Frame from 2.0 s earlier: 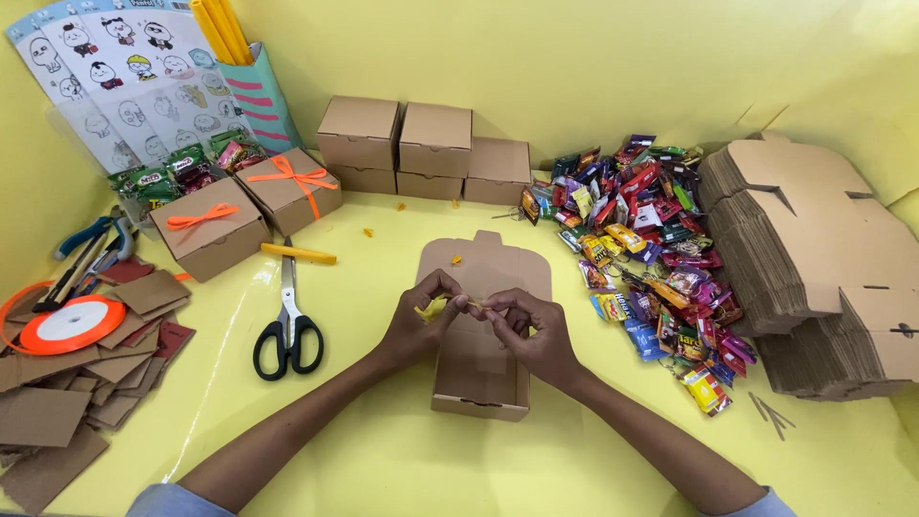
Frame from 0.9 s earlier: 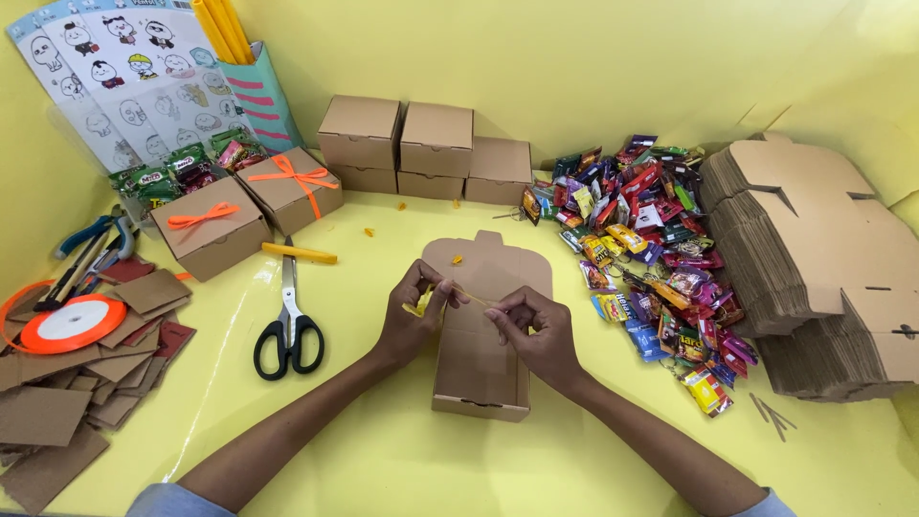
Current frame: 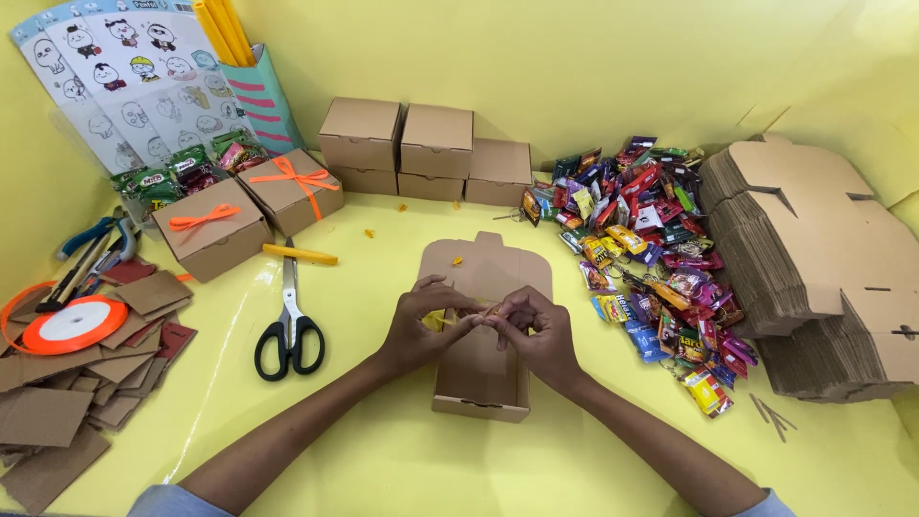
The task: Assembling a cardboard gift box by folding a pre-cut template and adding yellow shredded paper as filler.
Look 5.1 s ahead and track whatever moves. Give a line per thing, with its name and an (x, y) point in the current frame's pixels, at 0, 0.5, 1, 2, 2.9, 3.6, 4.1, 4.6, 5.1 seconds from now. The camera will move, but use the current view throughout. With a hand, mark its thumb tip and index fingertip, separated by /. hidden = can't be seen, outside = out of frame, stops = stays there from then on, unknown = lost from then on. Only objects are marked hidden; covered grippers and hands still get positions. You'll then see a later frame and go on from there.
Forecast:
left hand: (483, 321)/(484, 309) (483, 322)/(483, 317) (485, 334)/(489, 316) (483, 325)/(482, 308) (471, 319)/(474, 314) (450, 310)/(458, 320) (479, 321)/(483, 312) (472, 318)/(469, 316) (475, 318)/(468, 311)

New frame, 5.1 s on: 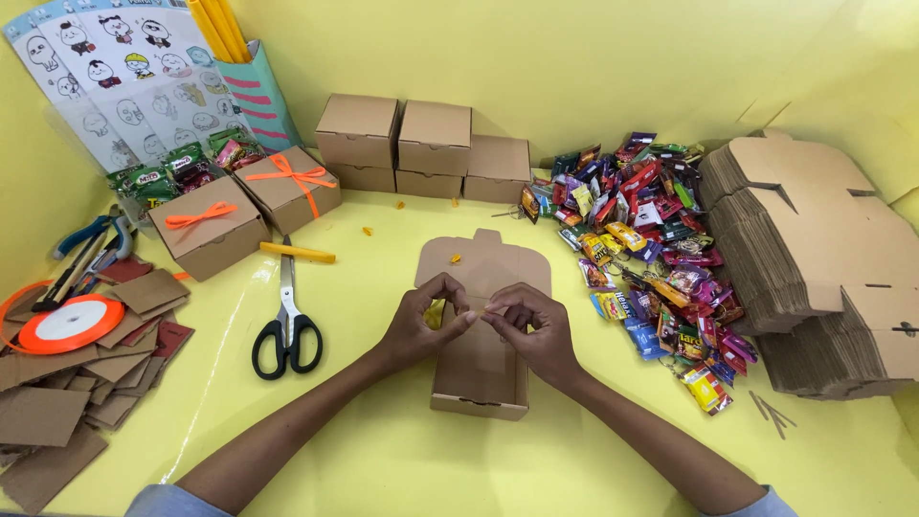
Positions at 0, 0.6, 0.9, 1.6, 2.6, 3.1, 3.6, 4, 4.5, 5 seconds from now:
yellow shredded paper bunch: (435, 313) (437, 315) (435, 315) (433, 309) (435, 311) (435, 302) (428, 294) (432, 305) stops
left hand: (474, 317)/(466, 309) (472, 315)/(471, 315) (468, 312)/(468, 314) (464, 311)/(465, 301) (474, 311)/(475, 306) (463, 295)/(459, 305) (444, 283)/(442, 291) (473, 304)/(475, 276) (478, 318)/(474, 315) (472, 310)/(466, 312)

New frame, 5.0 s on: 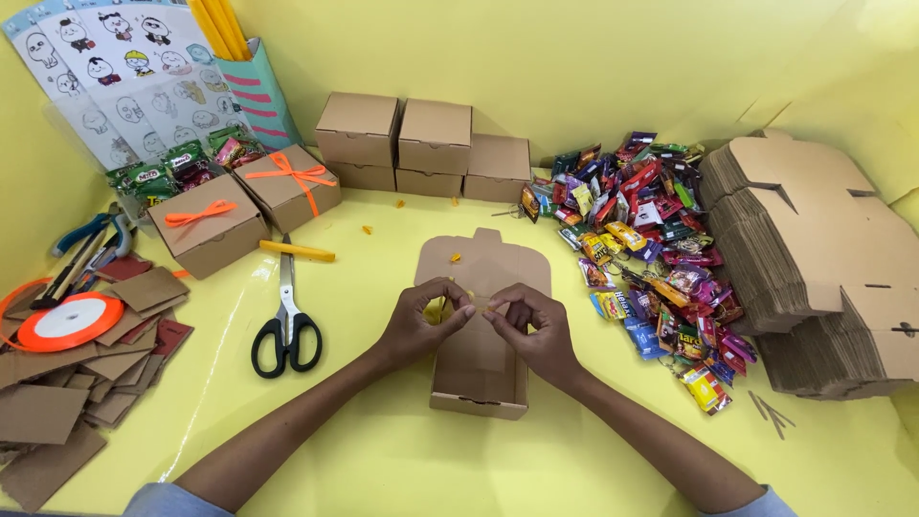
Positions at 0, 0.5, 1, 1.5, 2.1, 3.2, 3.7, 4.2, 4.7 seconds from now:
left hand: (472, 310)/(467, 312) (465, 304)/(455, 312) (459, 306)/(449, 312) (459, 311)/(468, 308) (442, 301)/(436, 299) (480, 325)/(481, 311) (466, 305)/(471, 307) (482, 330)/(484, 303) (470, 304)/(476, 303)

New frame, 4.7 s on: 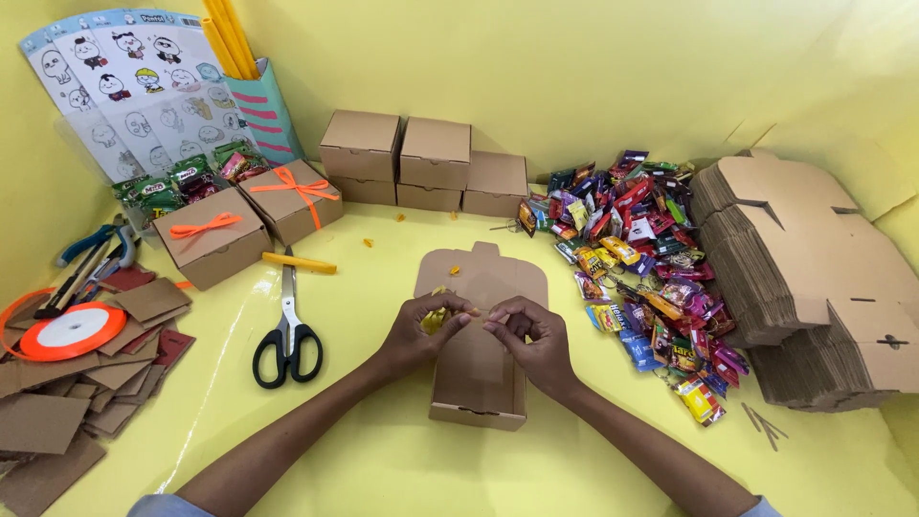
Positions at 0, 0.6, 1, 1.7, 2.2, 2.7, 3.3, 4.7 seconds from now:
left hand: (471, 316)/(477, 314) (462, 316)/(470, 322) (459, 314)/(464, 329) (455, 312)/(453, 325) (449, 305)/(444, 316) (469, 318)/(436, 315) (465, 315)/(474, 305) (474, 333)/(471, 327)

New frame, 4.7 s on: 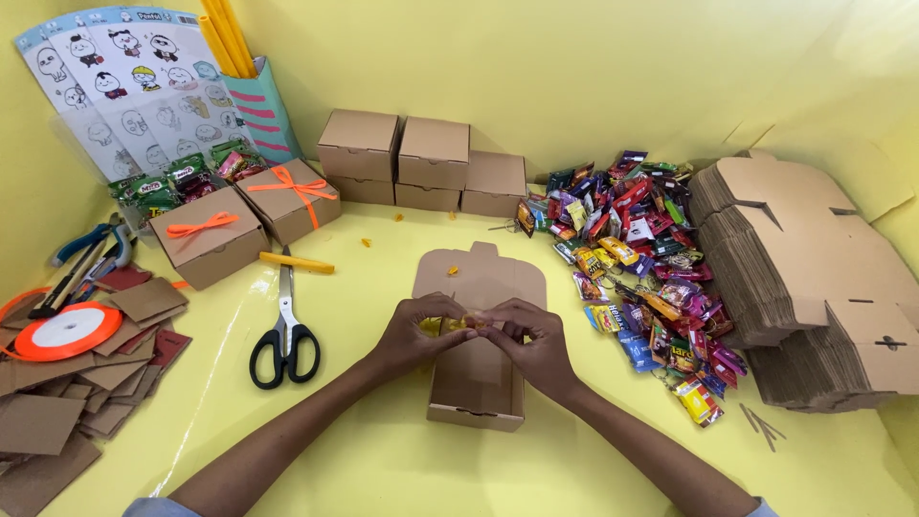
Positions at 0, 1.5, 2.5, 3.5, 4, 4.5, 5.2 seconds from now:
left hand: (472, 334)/(469, 328) (460, 330)/(466, 309) (454, 322)/(436, 319) (469, 328)/(468, 325) (467, 325)/(463, 324) (463, 321)/(461, 319) (444, 301)/(448, 308)

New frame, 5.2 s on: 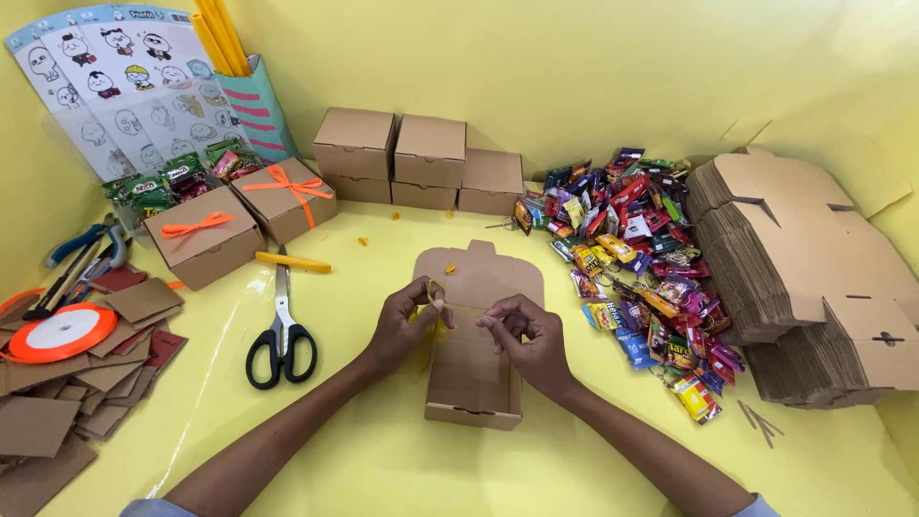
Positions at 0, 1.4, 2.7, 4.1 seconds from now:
yellow shredded paper bunch: (431, 319) (384, 301) (463, 385) (460, 380)
left hand: (441, 301)/(445, 307) (381, 253)/(383, 265) (475, 364)/(501, 340) (445, 283)/(453, 278)
right hand: (488, 319)/(489, 317) (512, 306)/(502, 311) (535, 297)/(521, 300) (506, 326)/(510, 298)

